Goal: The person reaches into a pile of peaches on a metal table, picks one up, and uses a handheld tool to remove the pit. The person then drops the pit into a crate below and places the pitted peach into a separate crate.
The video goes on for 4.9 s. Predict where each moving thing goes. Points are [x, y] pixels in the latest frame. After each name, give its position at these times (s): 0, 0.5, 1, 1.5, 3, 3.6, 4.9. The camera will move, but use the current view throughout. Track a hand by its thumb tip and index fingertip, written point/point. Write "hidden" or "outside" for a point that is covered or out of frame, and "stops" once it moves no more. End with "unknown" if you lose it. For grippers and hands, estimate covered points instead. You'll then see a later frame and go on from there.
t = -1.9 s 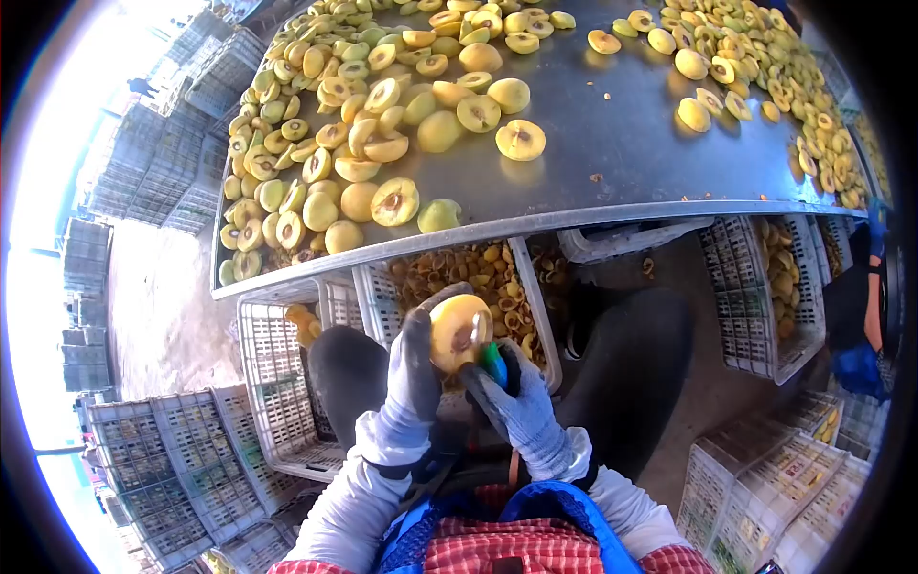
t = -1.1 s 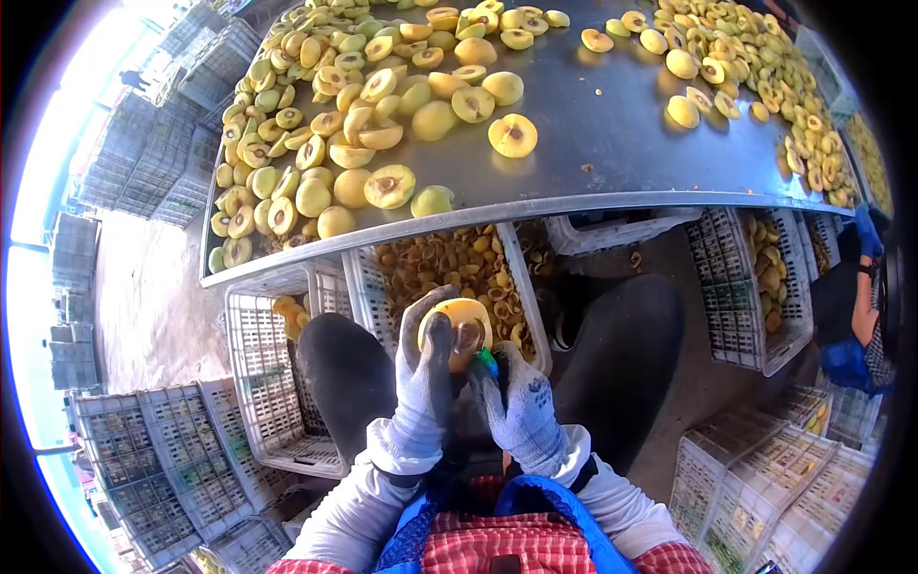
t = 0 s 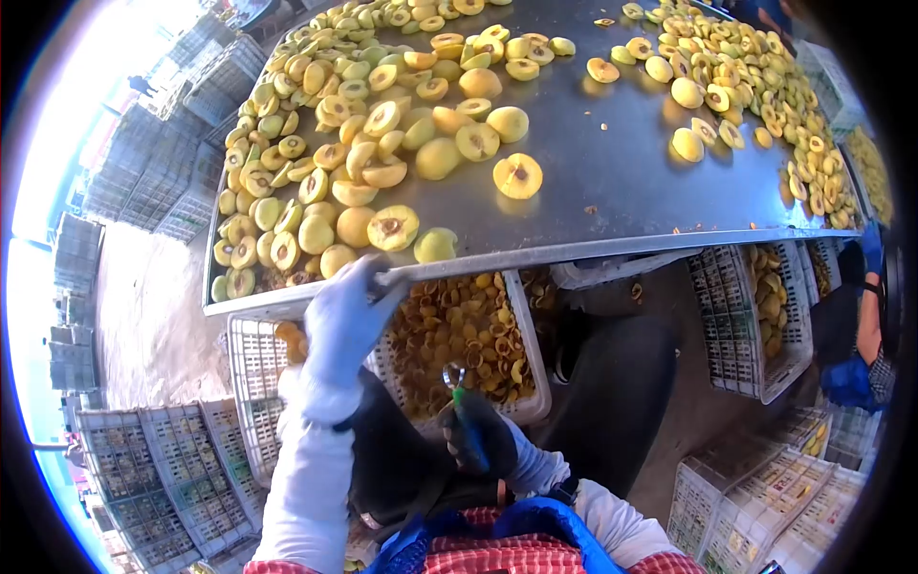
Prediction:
pitting tool with green and blue handle: [460, 397] [499, 362] [501, 397] [489, 427] [500, 368] [483, 420] [446, 428]
yellow-green peach half: [393, 228] [411, 220] [488, 368] [463, 386] hidden hidden hidden
green-skinned peach half: [436, 245] [436, 245] [436, 245] [436, 245] [476, 343] [472, 380] [279, 372]
left hand: [394, 283]/[371, 272] [433, 258]/[436, 229] [477, 353]/[492, 341] [426, 360]/[472, 358] [475, 341]/[471, 312] [463, 373]/[472, 355] [277, 369]/[261, 355]
right hand: [471, 392]/[447, 420] [494, 381]/[482, 378] [493, 418]/[496, 395] [505, 411]/[494, 459] [490, 385]/[495, 372] [492, 410]/[475, 452] [456, 414]/[446, 453]

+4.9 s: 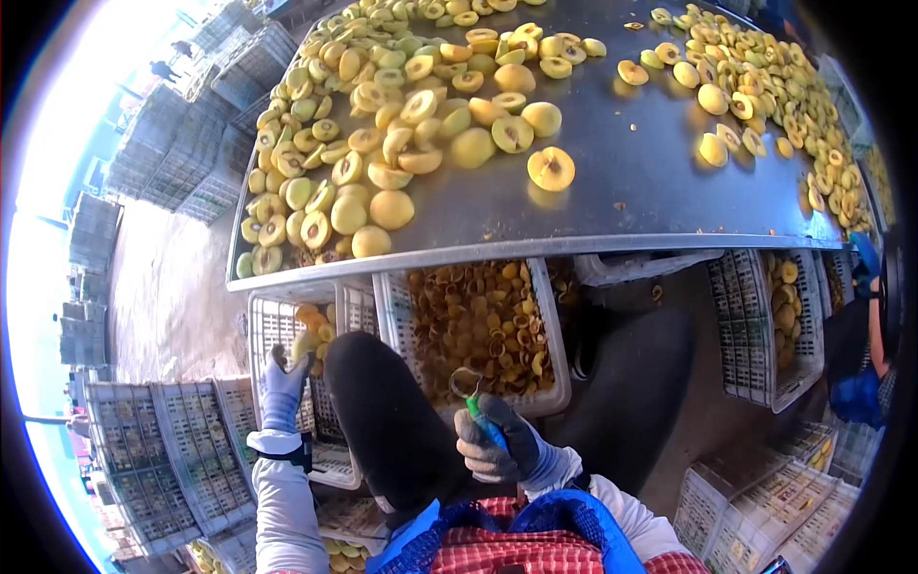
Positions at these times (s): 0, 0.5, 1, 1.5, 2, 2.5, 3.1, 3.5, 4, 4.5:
pitting tool with green and blue handle: [475, 408] [486, 399] [496, 390] [505, 382] [523, 364] [492, 385] [485, 398] [485, 419] [458, 411] [470, 409]
orange peach half with dark pit: hidden hidden hidden [431, 360] [473, 391] [466, 367] [457, 369] [477, 375] [451, 372] [302, 347]

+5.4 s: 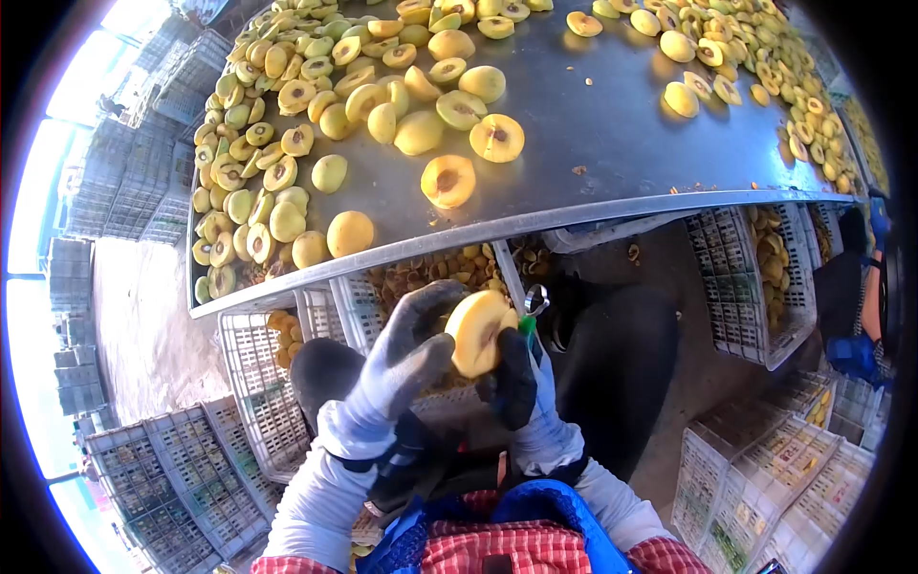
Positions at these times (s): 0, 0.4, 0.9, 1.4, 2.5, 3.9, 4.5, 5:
pitting tool with green and blue handle: [528, 326] [467, 390] [470, 407] [454, 426] [496, 326] [466, 405] [487, 336] [541, 323]
yellow-orange peach half: [480, 333] [441, 348] [441, 365] [452, 374] hidden hidden hidden hidden
orange-skinned peach half: [350, 234] [350, 234] [350, 234] [350, 234] [375, 240] [360, 362] hidden hidden
orange peach half: [448, 181] [448, 181] [448, 181] [448, 181] [448, 181] [448, 181] [475, 195] [485, 328]
left hand: [459, 349]/[450, 286] [417, 352]/[417, 326] [422, 377]/[420, 345] [436, 374]/[447, 348] [397, 274]/[356, 221] [328, 374]/[344, 357] [489, 184]/[466, 163] [483, 310]/[492, 298]
right hand: [503, 337]/[490, 327] [458, 406]/[471, 387] [455, 428]/[461, 403] [463, 422]/[452, 450] [485, 343]/[471, 346] [481, 387]/[471, 438] [489, 344]/[470, 348] [519, 347]/[524, 322]

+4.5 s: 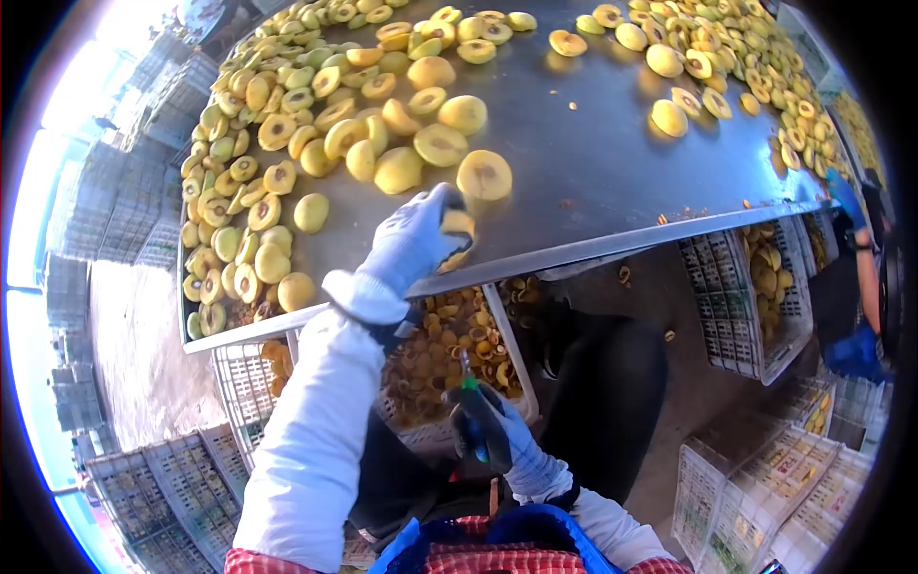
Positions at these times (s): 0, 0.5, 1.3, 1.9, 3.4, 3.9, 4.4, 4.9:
pitting tool with green and blue handle: [469, 383] [519, 374] [464, 411] [424, 434] [448, 424] [439, 441] [422, 406] [448, 397]
orange peach half: [455, 237] [466, 380] [468, 421] hidden hidden hidden hidden hidden
pale yellow peach half: hidden hidden hidden hidden [417, 401] [354, 410] hidden hidden
yellow peach half: [297, 291] [297, 291] [297, 291] [297, 291] [297, 291] [297, 291] [365, 251] [433, 367]
left hand: [467, 229]/[443, 207] [458, 369]/[470, 351] [453, 419]/[466, 404] [252, 385]/[239, 373] [406, 394]/[413, 366] [326, 403]/[335, 385] [371, 268]/[338, 242] [390, 354]/[421, 331]
right hand: [470, 391]/[452, 394] [497, 399]/[503, 373] [475, 493]/[455, 493] [444, 445]/[432, 468] [441, 448]/[444, 419] [454, 428]/[429, 470] [432, 407]/[417, 437] [437, 418]/[442, 399]

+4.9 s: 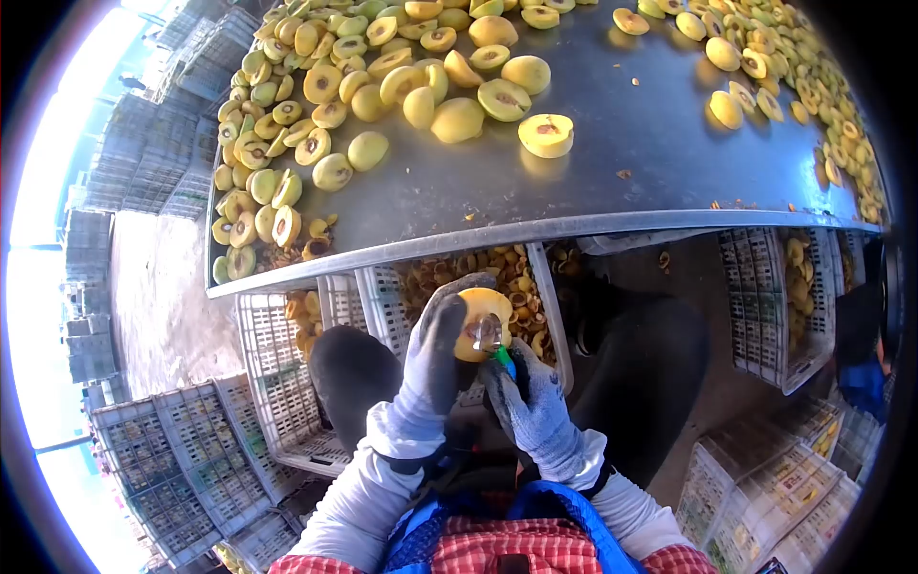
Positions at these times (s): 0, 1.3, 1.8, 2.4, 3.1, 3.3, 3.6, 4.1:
pitting tool with green and blue handle: [502, 354] [442, 366] [470, 342] [488, 371] [489, 409] [487, 410] [487, 417] [497, 411]
golden peach half: hidden hidden [342, 249] [434, 352] [454, 375] [456, 377] [459, 380] [469, 376]
left hand: [450, 300]/[480, 281] [269, 200]/[235, 200] [373, 273]/[340, 206] [427, 353]/[432, 330] [434, 370]/[445, 347] [438, 370]/[446, 353] [441, 378]/[445, 357] [451, 377]/[451, 352]
right hand: [489, 376]/[495, 356] [443, 365]/[440, 396] [467, 350]/[456, 365] [469, 398]/[475, 372] [480, 425]/[495, 409] [472, 426]/[488, 409] [475, 437]/[489, 414] [481, 444]/[493, 408]

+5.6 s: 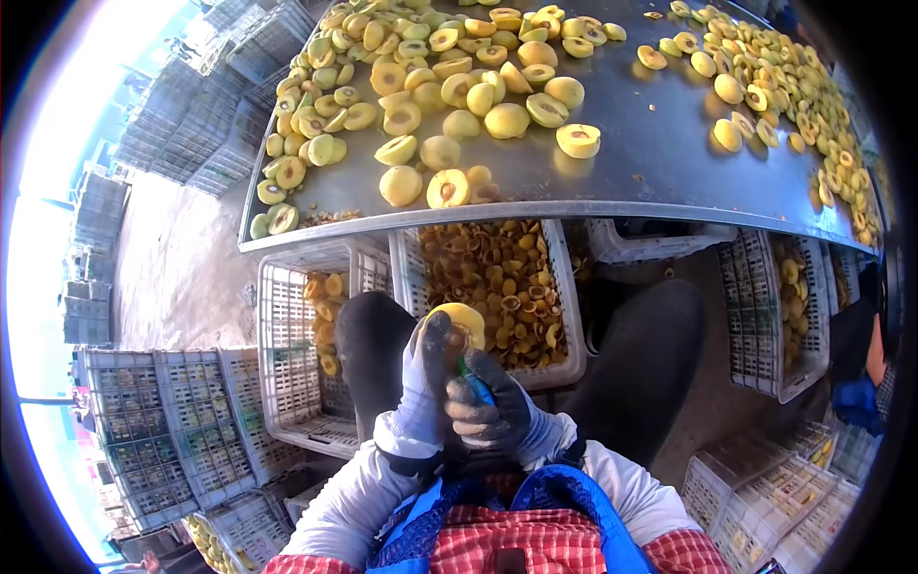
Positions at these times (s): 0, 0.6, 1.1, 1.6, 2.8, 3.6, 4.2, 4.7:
pitting tool with green and blue handle: [468, 375] [487, 328] [515, 301] [532, 320] hidden [530, 368] [504, 351] [553, 295]
yellow peach half: [400, 185] [400, 185] [484, 263] [488, 302] [501, 312] [516, 324] hidden hidden
yellow peach half with reddish pit: [448, 189] [448, 189] [448, 189] [448, 189] [448, 189] [448, 189] [448, 189] [490, 224]
left hand: [429, 317]/[450, 320] [393, 199]/[362, 171] [495, 278]/[478, 216] [499, 280]/[489, 259] [518, 310]/[511, 279] [521, 313]/[525, 303] [387, 239]/[365, 215] [506, 215]/[478, 197]
right hand: [478, 352]/[472, 397] [499, 319]/[480, 355] [515, 304]/[512, 308] [521, 333]/[526, 323] [535, 327]/[514, 369] [539, 353]/[528, 394] [517, 334]/[503, 380] [538, 308]/[527, 311]

